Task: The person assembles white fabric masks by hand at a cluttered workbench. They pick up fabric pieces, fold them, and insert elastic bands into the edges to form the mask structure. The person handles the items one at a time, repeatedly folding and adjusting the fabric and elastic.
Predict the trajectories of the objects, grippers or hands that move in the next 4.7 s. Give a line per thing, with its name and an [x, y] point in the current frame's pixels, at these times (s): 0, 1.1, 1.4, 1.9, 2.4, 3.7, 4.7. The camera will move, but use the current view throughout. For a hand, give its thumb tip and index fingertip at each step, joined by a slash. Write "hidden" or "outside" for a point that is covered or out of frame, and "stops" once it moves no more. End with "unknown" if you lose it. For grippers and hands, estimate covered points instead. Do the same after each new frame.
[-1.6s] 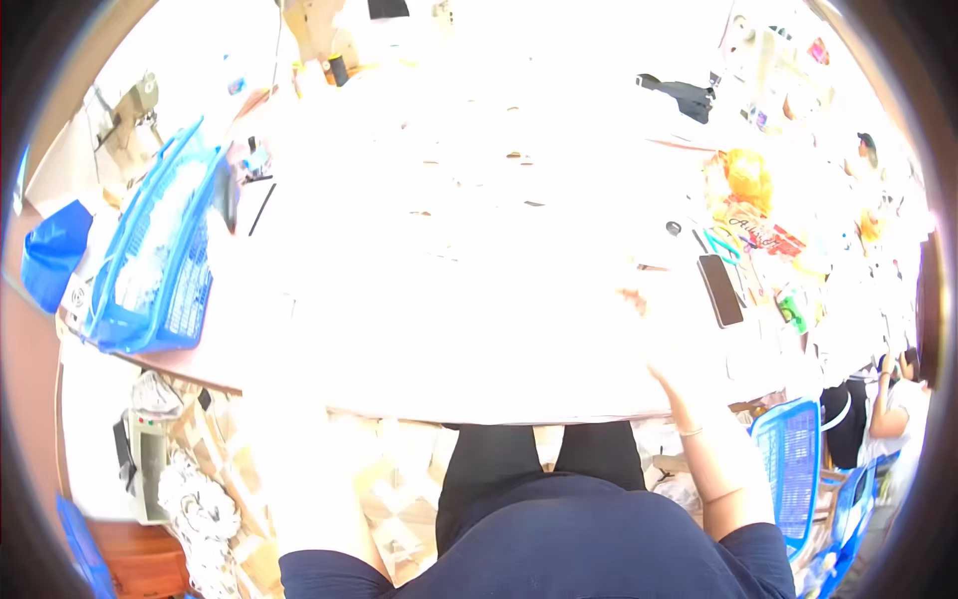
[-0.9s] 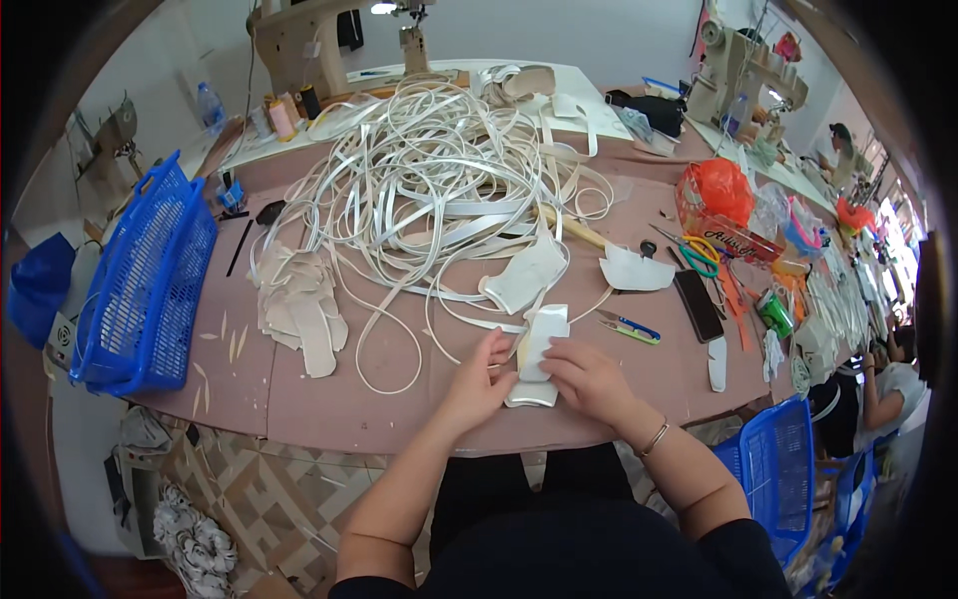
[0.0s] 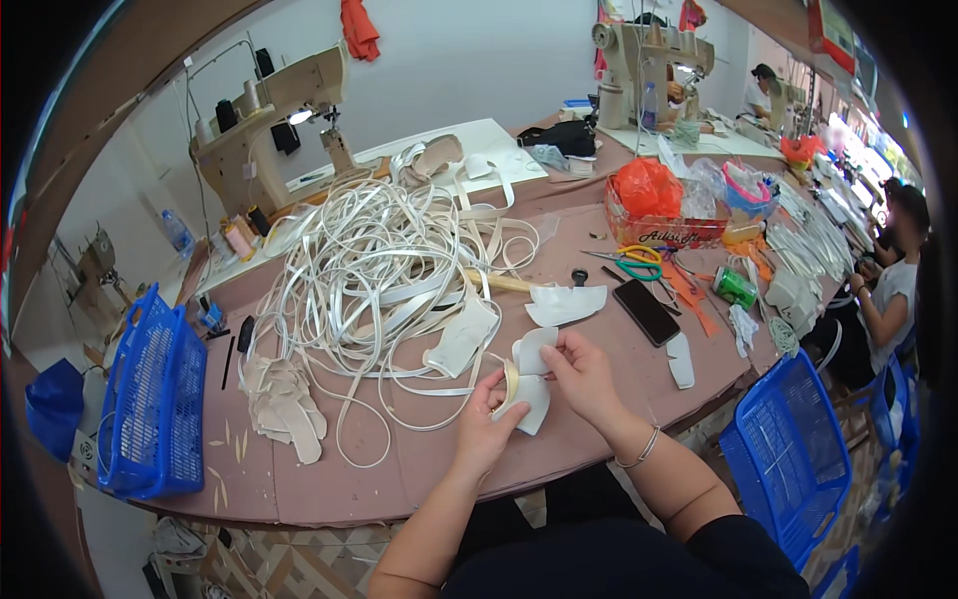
white and beige layered fabric piece: [527, 398] [532, 379] [531, 372] [543, 370] [556, 375] [513, 385] [515, 390]
translucent white curved insert: [536, 350] [544, 325] [547, 319] [574, 296] [589, 288] [583, 389] [539, 402]
left hand: [528, 406]/[508, 371] [534, 392]/[527, 370] [535, 389]/[528, 369] [540, 399]/[533, 378] [542, 418]/[542, 390] [528, 411]/[523, 396] [518, 419]/[510, 397]
right hand: [545, 349]/[543, 347] [553, 319]/[550, 320] [555, 313]/[551, 314] [579, 284]/[575, 284] [606, 260]/[602, 261] [588, 401]/[587, 391] [547, 409]/[539, 402]

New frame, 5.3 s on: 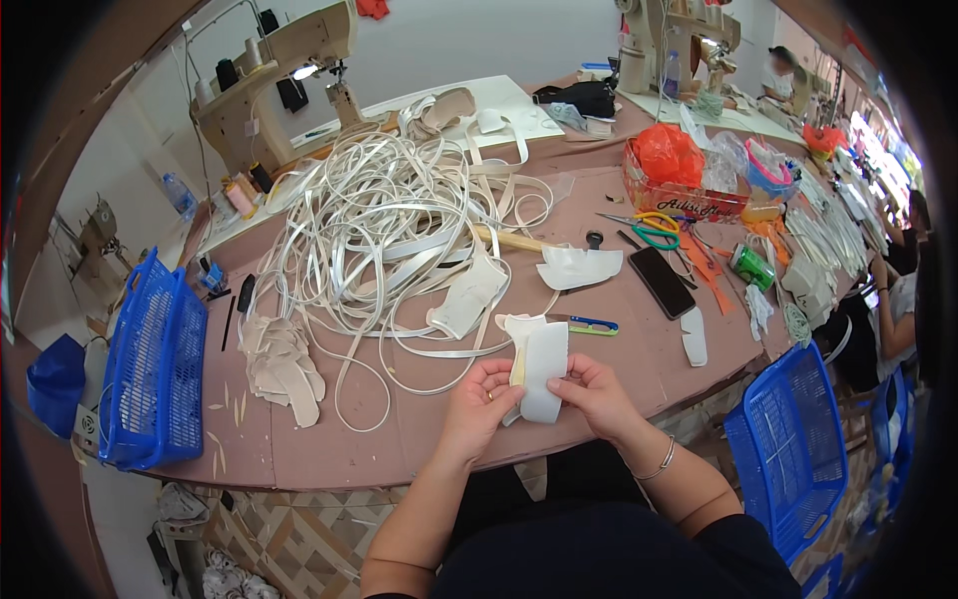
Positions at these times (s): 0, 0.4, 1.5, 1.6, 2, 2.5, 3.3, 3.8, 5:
white and beige layered fabric piece: [519, 356] [519, 358] [507, 358] [507, 357] [500, 356] [493, 350] [520, 379] [515, 380] [505, 367]
translucent white curved insert: [545, 371] [544, 371] [516, 355] [516, 353] [511, 350] [500, 343] [517, 355] [509, 350] [489, 348]
left hand: [524, 389]/[516, 366] [527, 393]/[517, 367] [524, 364]/[505, 338] [522, 362]/[502, 337] [517, 362]/[493, 335] [508, 353]/[488, 334] [521, 369]/[504, 349] [510, 363]/[503, 350] [501, 355]/[491, 337]
right hand: [552, 380]/[547, 373] [551, 382]/[548, 375] [543, 368]/[546, 347] [544, 363]/[548, 344] [541, 373]/[545, 350] [529, 378]/[538, 343] [530, 370]/[538, 350] [521, 359]/[522, 352] [524, 359]/[524, 350]

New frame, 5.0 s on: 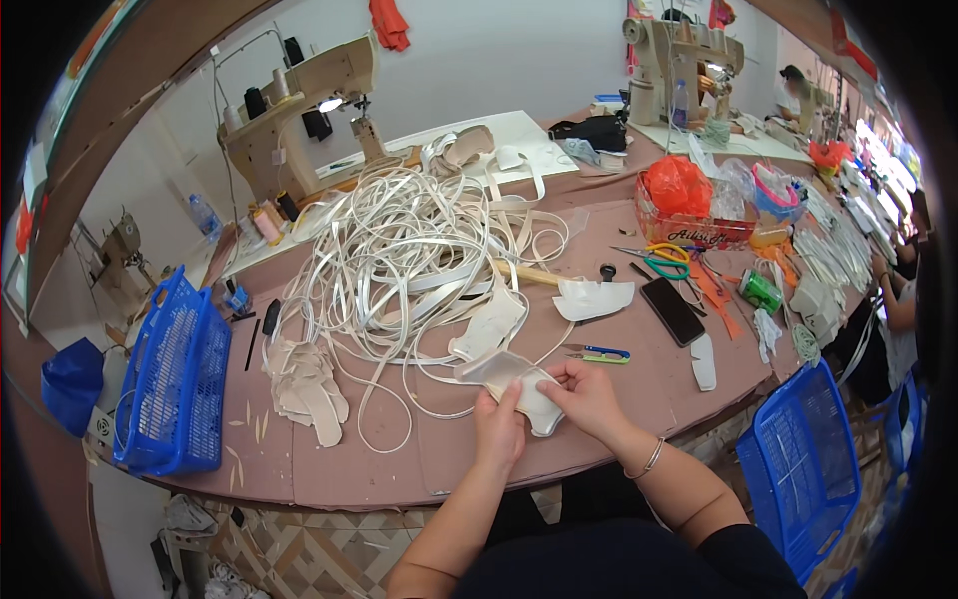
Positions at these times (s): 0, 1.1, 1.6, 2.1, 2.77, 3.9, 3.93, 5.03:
white and beige layered fabric piece: [521, 394] [535, 365] [552, 356] [547, 371] [550, 373] [548, 397] [548, 398] [570, 380]
left hand: [518, 382]/[508, 366] [536, 397]/[519, 375] [529, 391]/[520, 376] [519, 385]/[522, 373] [534, 390]/[538, 375] [545, 432]/[544, 403] [545, 433]/[543, 403] [555, 410]/[556, 393]
right hand: [539, 386]/[539, 378] [542, 386]/[539, 372] [545, 380]/[547, 360] [552, 375]/[553, 362] [569, 360]/[555, 361] [571, 413]/[571, 406] [569, 415]/[568, 408] [578, 386]/[578, 382]

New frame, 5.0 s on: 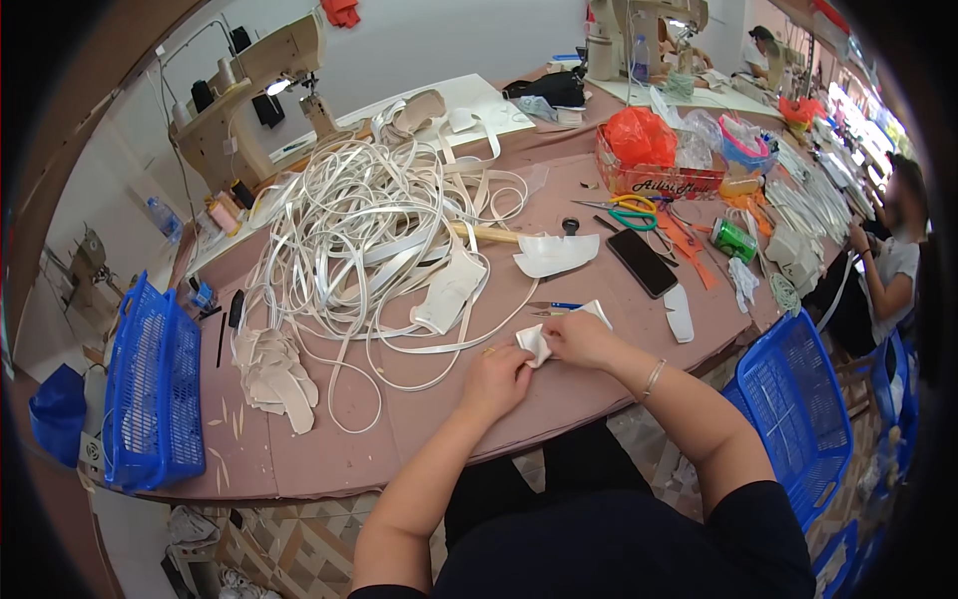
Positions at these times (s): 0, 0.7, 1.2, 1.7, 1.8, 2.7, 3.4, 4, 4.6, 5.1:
white and beige layered fabric piece: [542, 340] [568, 353] [566, 348] [560, 339] [562, 339] [538, 342] [531, 342] [511, 360] [511, 351] [522, 350]
left hand: [530, 372]/[529, 354] [528, 387]/[536, 367] [532, 397]/[535, 362] [532, 375]/[524, 357] [529, 374]/[523, 361] [520, 367]/[513, 368] [520, 372]/[512, 376] [526, 401]/[514, 373] [538, 403]/[521, 366] [556, 400]/[529, 364]
right hand: [551, 345]/[551, 342] [550, 407]/[558, 343] [555, 394]/[553, 364] [540, 348]/[550, 347] [540, 349]/[551, 346] [535, 359]/[542, 343] [534, 353]/[534, 340] [527, 369]/[525, 354] [522, 355]/[529, 344] [544, 358]/[543, 339]

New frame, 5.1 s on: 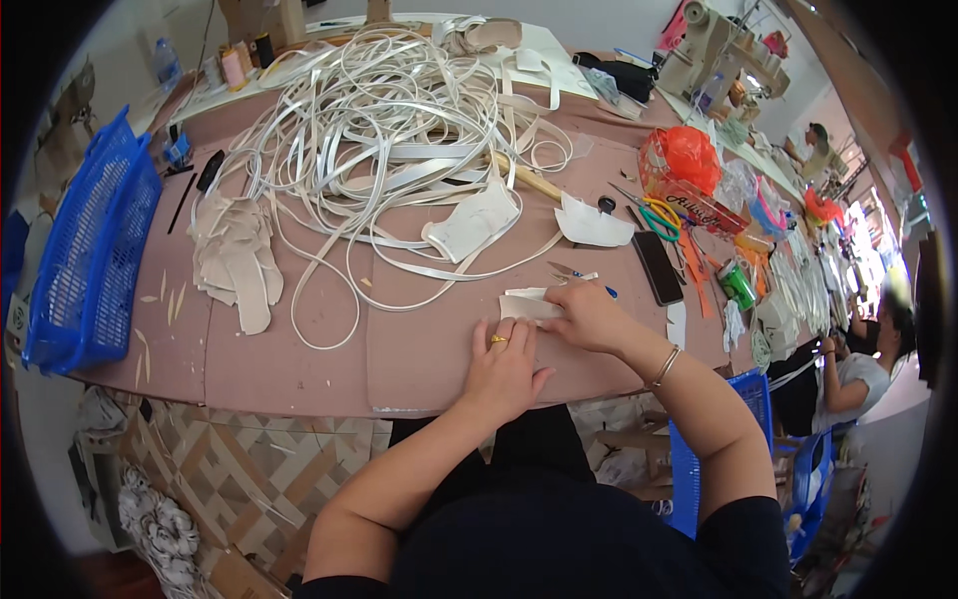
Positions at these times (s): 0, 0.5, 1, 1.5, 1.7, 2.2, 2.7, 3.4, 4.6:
white and beige layered fabric piece: [528, 307] [526, 303] [492, 312] [504, 305] [509, 298] [495, 292] [489, 294] [504, 298] [519, 292]
left hand: [548, 370]/[533, 324] [548, 367]/[534, 322] [529, 384]/[510, 332] [529, 378]/[507, 329] [532, 370]/[510, 321] [529, 363]/[507, 311] [530, 358]/[517, 315] [532, 358]/[521, 318] [548, 354]/[531, 315]
right hand: [548, 323]/[552, 303] [543, 311]/[555, 299] [512, 325]/[515, 310] [527, 318]/[531, 302] [527, 308]/[535, 293] [513, 306]/[524, 291] [509, 305]/[511, 293] [530, 304]/[533, 293] [545, 305]/[547, 295]

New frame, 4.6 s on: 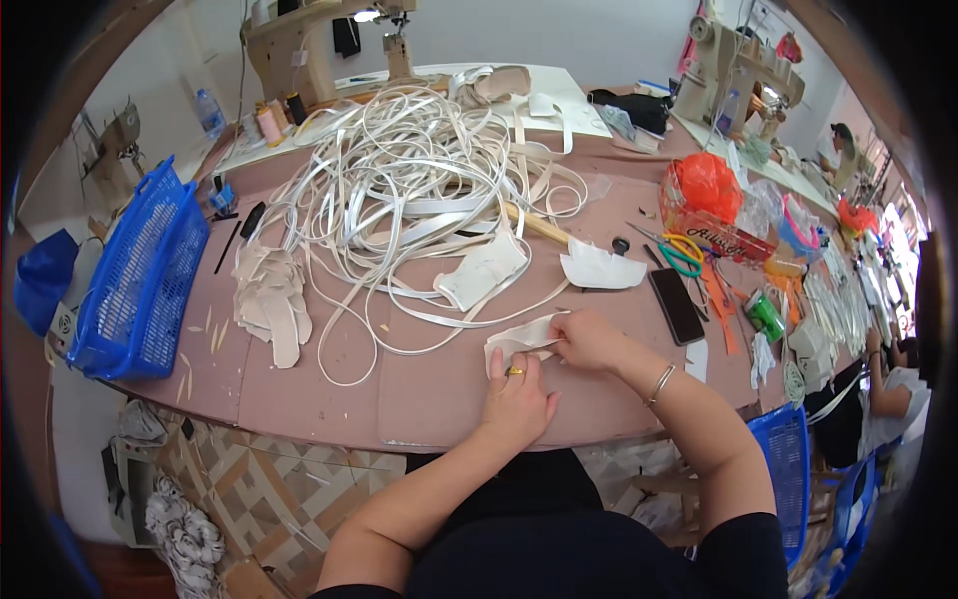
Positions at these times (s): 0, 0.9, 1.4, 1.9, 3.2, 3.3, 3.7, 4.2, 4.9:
white and beige layered fabric piece: [525, 338] [515, 340] [530, 333] [533, 333] [534, 330] [535, 331] [535, 332] [540, 316] [545, 317]
left hand: [554, 397]/[536, 360] [562, 393]/[541, 354] [565, 387]/[543, 352] [571, 383]/[551, 348] [573, 383]/[557, 343] [575, 383]/[560, 343] [575, 381]/[564, 344] [526, 331]/[530, 318] [537, 343]/[537, 311]
right hand: [551, 349]/[555, 339] [538, 331]/[548, 330] [565, 346]/[566, 333] [557, 336]/[564, 325] [576, 339]/[581, 342] [577, 340]/[584, 340] [577, 343]/[584, 333] [563, 337]/[562, 313] [549, 357]/[543, 337]

